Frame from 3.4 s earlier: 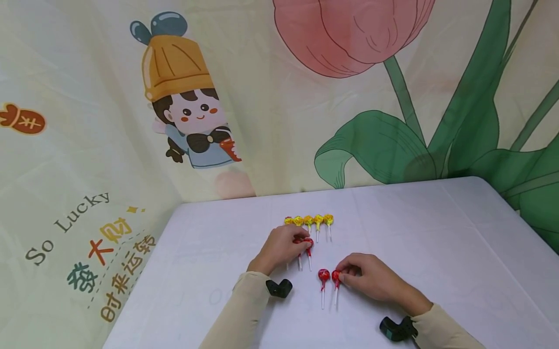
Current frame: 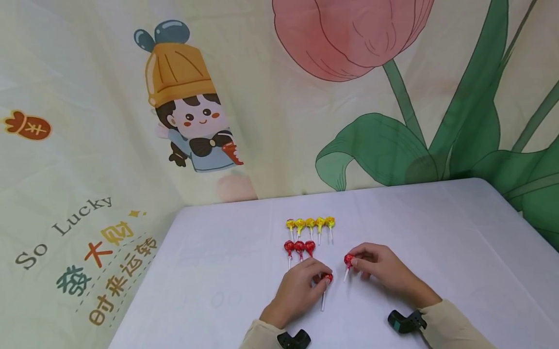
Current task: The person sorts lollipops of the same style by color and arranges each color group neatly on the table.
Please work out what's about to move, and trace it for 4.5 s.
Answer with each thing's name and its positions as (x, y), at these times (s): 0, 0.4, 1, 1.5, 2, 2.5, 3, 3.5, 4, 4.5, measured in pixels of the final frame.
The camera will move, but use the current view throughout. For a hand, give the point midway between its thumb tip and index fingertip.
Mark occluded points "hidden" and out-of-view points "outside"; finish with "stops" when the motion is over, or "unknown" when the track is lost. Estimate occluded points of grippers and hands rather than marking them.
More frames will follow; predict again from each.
red lollipop: (348, 263) (351, 258) (347, 251) (342, 237) (332, 233) (328, 232) (324, 234) (322, 237) (321, 242) (321, 244)
right hand: (333, 256) (335, 251) (331, 244) (326, 230) (317, 226) (314, 227) (309, 227) (306, 232) (305, 236) (305, 238)

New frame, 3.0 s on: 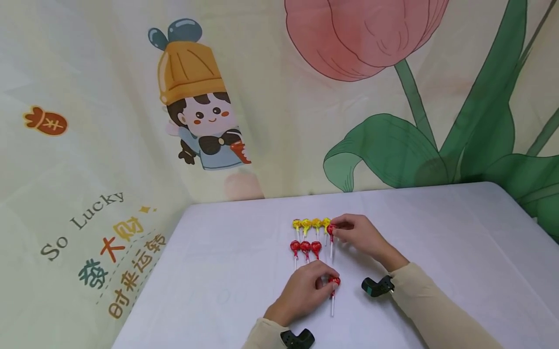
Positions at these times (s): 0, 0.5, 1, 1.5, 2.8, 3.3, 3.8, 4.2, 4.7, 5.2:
red lollipop: (331, 234) (328, 237) (327, 242) (327, 244) (326, 247) stops
right hand: (316, 227) (313, 231) (311, 236) (311, 237) (312, 239) stops

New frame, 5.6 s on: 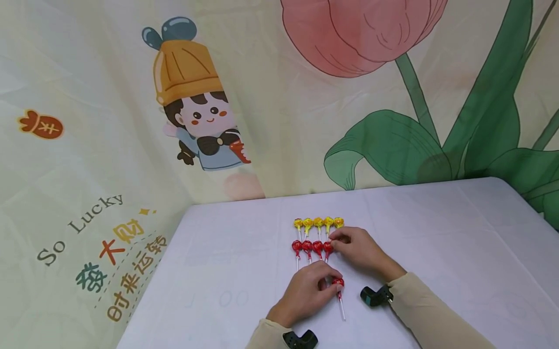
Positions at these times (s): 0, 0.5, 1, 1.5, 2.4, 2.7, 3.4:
red lollipop: (339, 287) (337, 280) (333, 261) (336, 249) (339, 244) (339, 244) hidden
left hand: (326, 279) (323, 273) (320, 254) (321, 240) (325, 235) (326, 237) unknown
right hand: (315, 241) (318, 235) (330, 232) (343, 237) (352, 238) (352, 237) unknown

